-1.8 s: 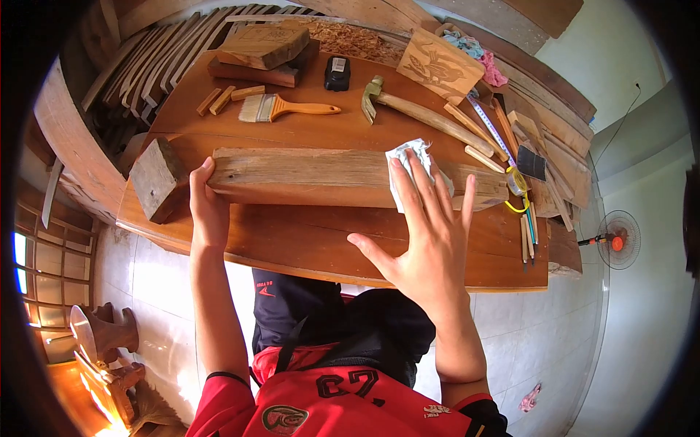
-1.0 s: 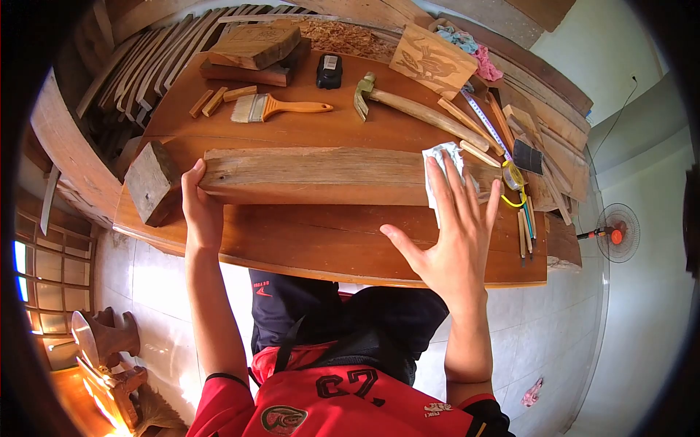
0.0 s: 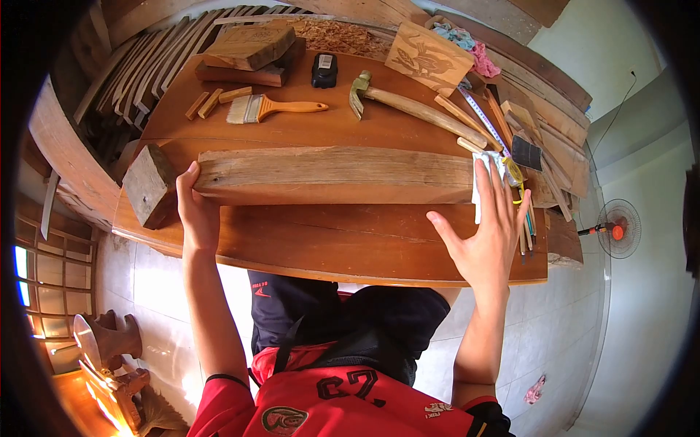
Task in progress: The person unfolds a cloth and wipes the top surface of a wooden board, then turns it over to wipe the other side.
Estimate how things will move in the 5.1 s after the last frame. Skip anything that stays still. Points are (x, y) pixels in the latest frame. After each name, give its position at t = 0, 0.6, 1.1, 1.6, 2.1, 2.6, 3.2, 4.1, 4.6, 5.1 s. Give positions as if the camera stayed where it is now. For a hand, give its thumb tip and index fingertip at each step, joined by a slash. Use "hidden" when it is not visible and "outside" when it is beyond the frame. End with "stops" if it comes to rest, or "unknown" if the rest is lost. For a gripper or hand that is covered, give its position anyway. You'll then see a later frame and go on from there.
small white cloth: (489, 177) (493, 177) (476, 171) (453, 167) (432, 163) (424, 161) (415, 162) (388, 159) (372, 158) (357, 158)
right hand: (432, 214)/(480, 159) (430, 211)/(484, 158) (410, 213)/(466, 151) (387, 215)/(440, 147) (363, 219)/(416, 144) (354, 220)/(407, 143) (343, 224)/(398, 143) unknown

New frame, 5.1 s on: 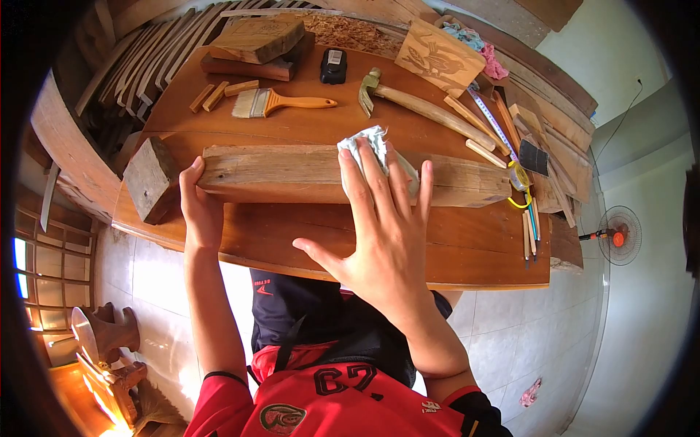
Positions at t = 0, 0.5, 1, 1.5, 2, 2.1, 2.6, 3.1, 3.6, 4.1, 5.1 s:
small white cloth: (371, 158) (351, 159) (329, 159) (303, 162) (277, 166) (272, 166) (248, 170) (240, 170) (289, 166) (352, 166) (478, 176)
left hand: (190, 160)/(218, 148) (190, 160)/(218, 148) (189, 160)/(219, 149) (190, 160)/(220, 150) (189, 162)/(224, 150) (189, 161)/(225, 150) (190, 159)/(232, 158) (191, 162)/(233, 162) (191, 161)/(223, 149) (190, 161)/(218, 149) (188, 161)/(217, 149)
right hand: (306, 242)/(348, 147) (287, 247)/(324, 150) (270, 254)/(300, 156) (253, 262)/(274, 160) (233, 267)/(246, 166) (231, 267)/(241, 167) (217, 272)/(218, 175) (216, 269)/(211, 176) (253, 265)/(257, 169) (302, 256)/(324, 165) (418, 222)/(468, 159)

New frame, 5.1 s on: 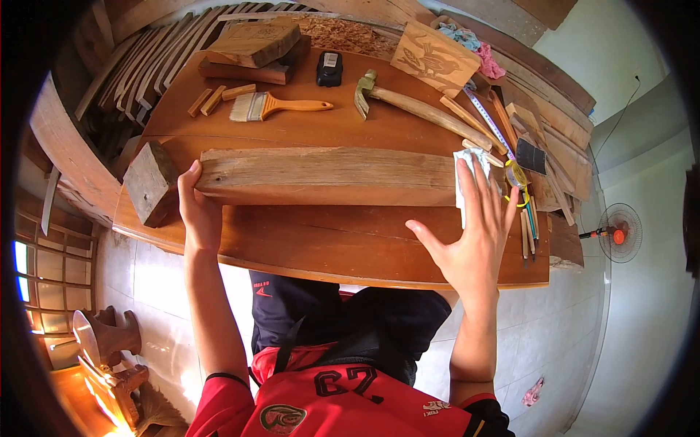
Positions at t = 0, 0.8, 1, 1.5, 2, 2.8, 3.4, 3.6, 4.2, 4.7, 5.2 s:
long wooden board: (351, 176) (351, 176) (351, 175) (351, 177) (350, 177) (347, 178) (361, 254) (365, 262) (363, 282) (380, 310) (378, 312)
small white cloth: (472, 175) (466, 173) (438, 167) (362, 158) (286, 161) (487, 183) (469, 234) (472, 228) (468, 217) (455, 226) (435, 268)
left hand: (187, 164)/(215, 152) (188, 163)/(215, 153) (190, 162)/(216, 152) (188, 164)/(216, 153) (185, 165)/(215, 153) (155, 163)/(206, 143) (158, 333)/(208, 265) (168, 355)/(212, 298) (203, 410)/(230, 356) outside/(297, 413) outside/(315, 416)
right hand: (413, 223)/(462, 158) (394, 217)/(455, 153) (364, 220)/(423, 149) (297, 237)/(339, 145) (248, 256)/(261, 160) (432, 220)/(478, 168) (411, 296)/(458, 228) (421, 304)/(459, 221) (422, 298)/(462, 211) (401, 339)/(450, 224) (380, 398)/(423, 278)

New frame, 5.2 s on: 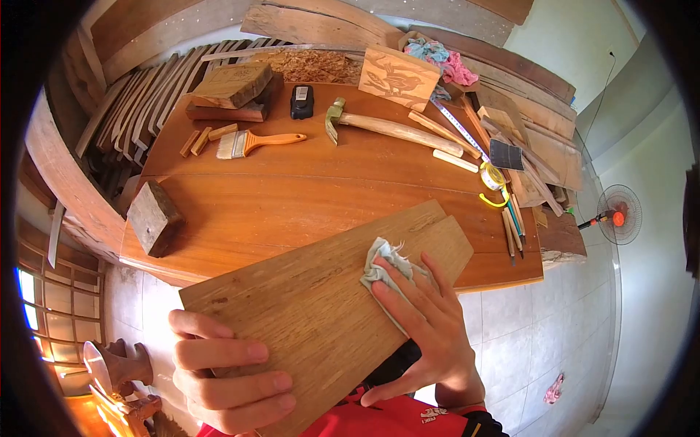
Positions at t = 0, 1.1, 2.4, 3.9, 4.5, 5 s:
long wooden board: (330, 308) (334, 291) (316, 286) (328, 231) (331, 239) (335, 228)
small white cloth: (389, 270) (466, 218) (393, 255) (424, 219) (358, 231) (448, 218)
left hand: outside/(279, 400) (250, 427)/(297, 384) (232, 399)/(273, 343) (180, 209)/(211, 178) (197, 218)/(229, 195) (208, 202)/(233, 193)
right hand: (354, 395)/(375, 279) (457, 279)/(464, 215) (367, 400)/(381, 263) (362, 297)/(415, 208) (316, 323)/(341, 229) (395, 284)/(441, 209)

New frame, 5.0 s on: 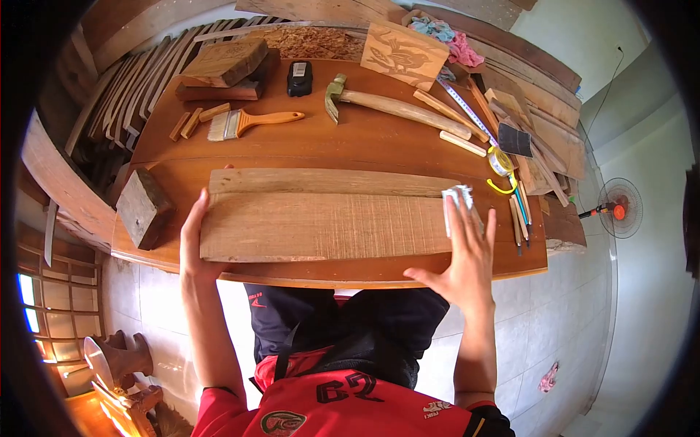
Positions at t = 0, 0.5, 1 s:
small white cloth: (458, 205) (435, 204) (338, 201)
right hand: (400, 274)/(451, 195) (366, 276)/(427, 191) (274, 302)/(318, 193)

